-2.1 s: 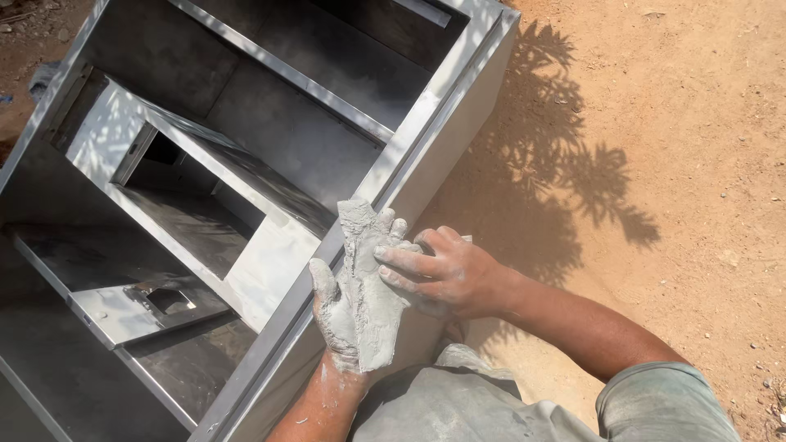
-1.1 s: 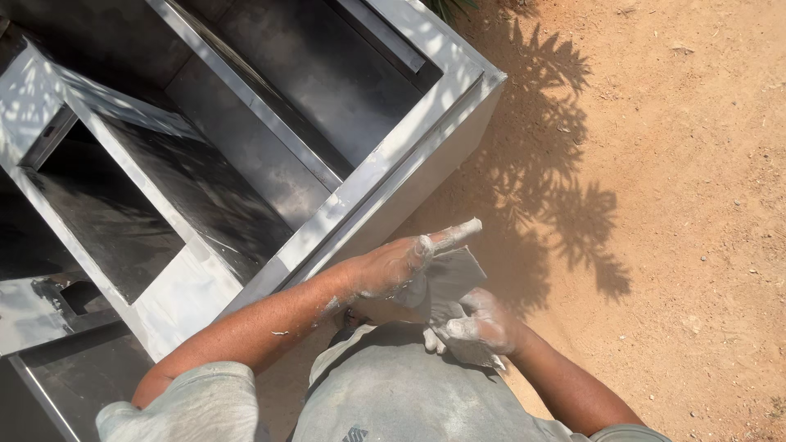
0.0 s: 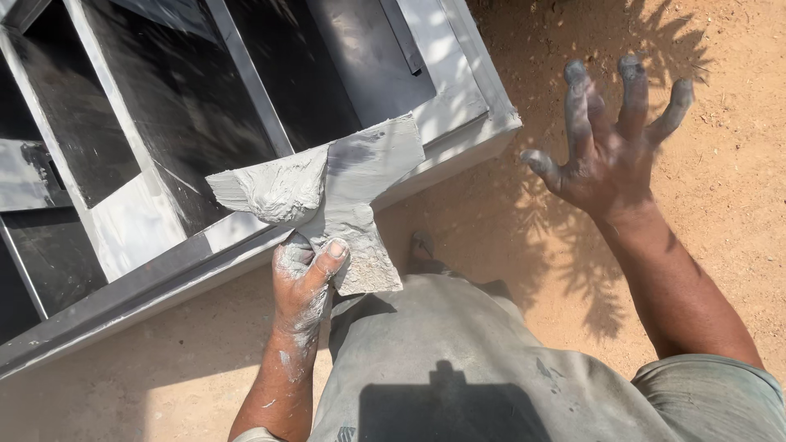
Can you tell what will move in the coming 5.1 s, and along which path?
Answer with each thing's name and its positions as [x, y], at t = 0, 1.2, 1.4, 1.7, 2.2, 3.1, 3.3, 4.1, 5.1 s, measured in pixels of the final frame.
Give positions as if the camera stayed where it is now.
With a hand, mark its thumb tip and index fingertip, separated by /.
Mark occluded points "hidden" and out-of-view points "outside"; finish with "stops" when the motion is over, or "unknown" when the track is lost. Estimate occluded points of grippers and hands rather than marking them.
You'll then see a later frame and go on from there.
wide metal putty scraper: [334, 203] [283, 236] [262, 262] [212, 352] outside outside outside outside outside
left hand: [339, 246]/[341, 238] [300, 290]/[297, 268] [282, 310]/[281, 285] [231, 394]/[236, 362] outside outside outside outside outside
right hand: [519, 164]/[555, 90] [392, 277]/[365, 274] [394, 216]/[405, 161] [337, 293]/[318, 265] [297, 326]/[320, 307] outside outside/[1, 390] outside outside

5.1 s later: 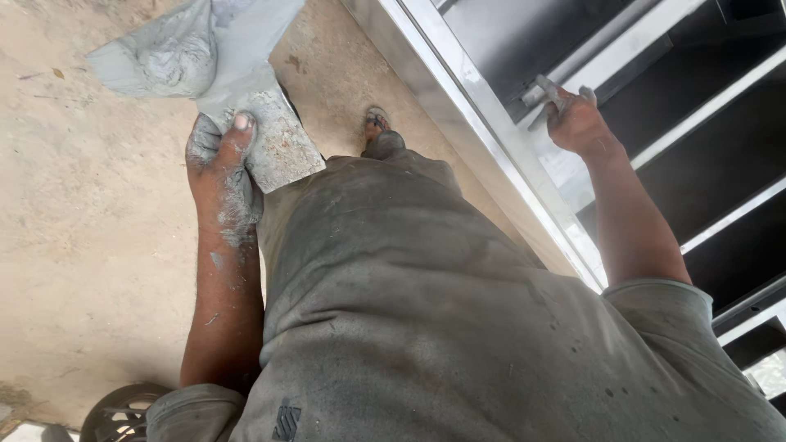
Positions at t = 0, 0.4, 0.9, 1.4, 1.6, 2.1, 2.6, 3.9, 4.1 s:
wide metal putty scraper: [236, 83] outside hidden outside outside hidden hidden hidden outside
left hand: [249, 122]/[246, 94] outside unknown
right hand: [555, 105]/[542, 78] [283, 19]/outside outside outside unknown

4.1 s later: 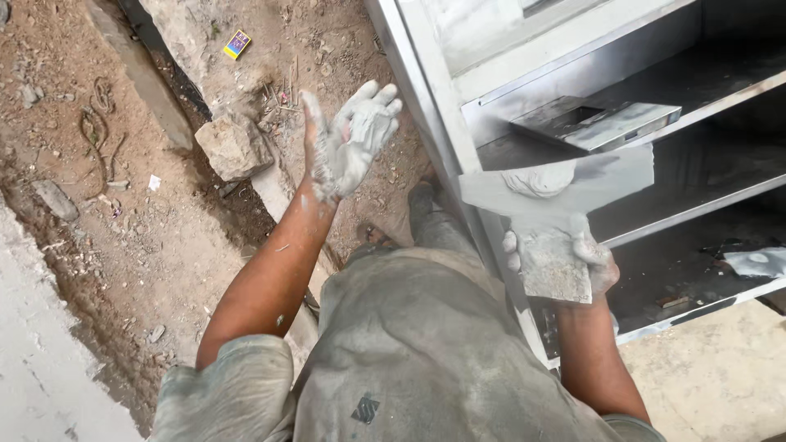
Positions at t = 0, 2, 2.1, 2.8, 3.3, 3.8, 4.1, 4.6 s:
wide metal putty scraper: [553, 215] [539, 52] [546, 60] [615, 23] outside [520, 50] [422, 96] [443, 94]
right hand: [578, 248]/[537, 209] [533, 97]/[534, 62] [537, 99]/[538, 64] [607, 61]/[612, 26] outside [506, 57]/[528, 59] [408, 106]/[428, 98] [411, 99]/[447, 89]

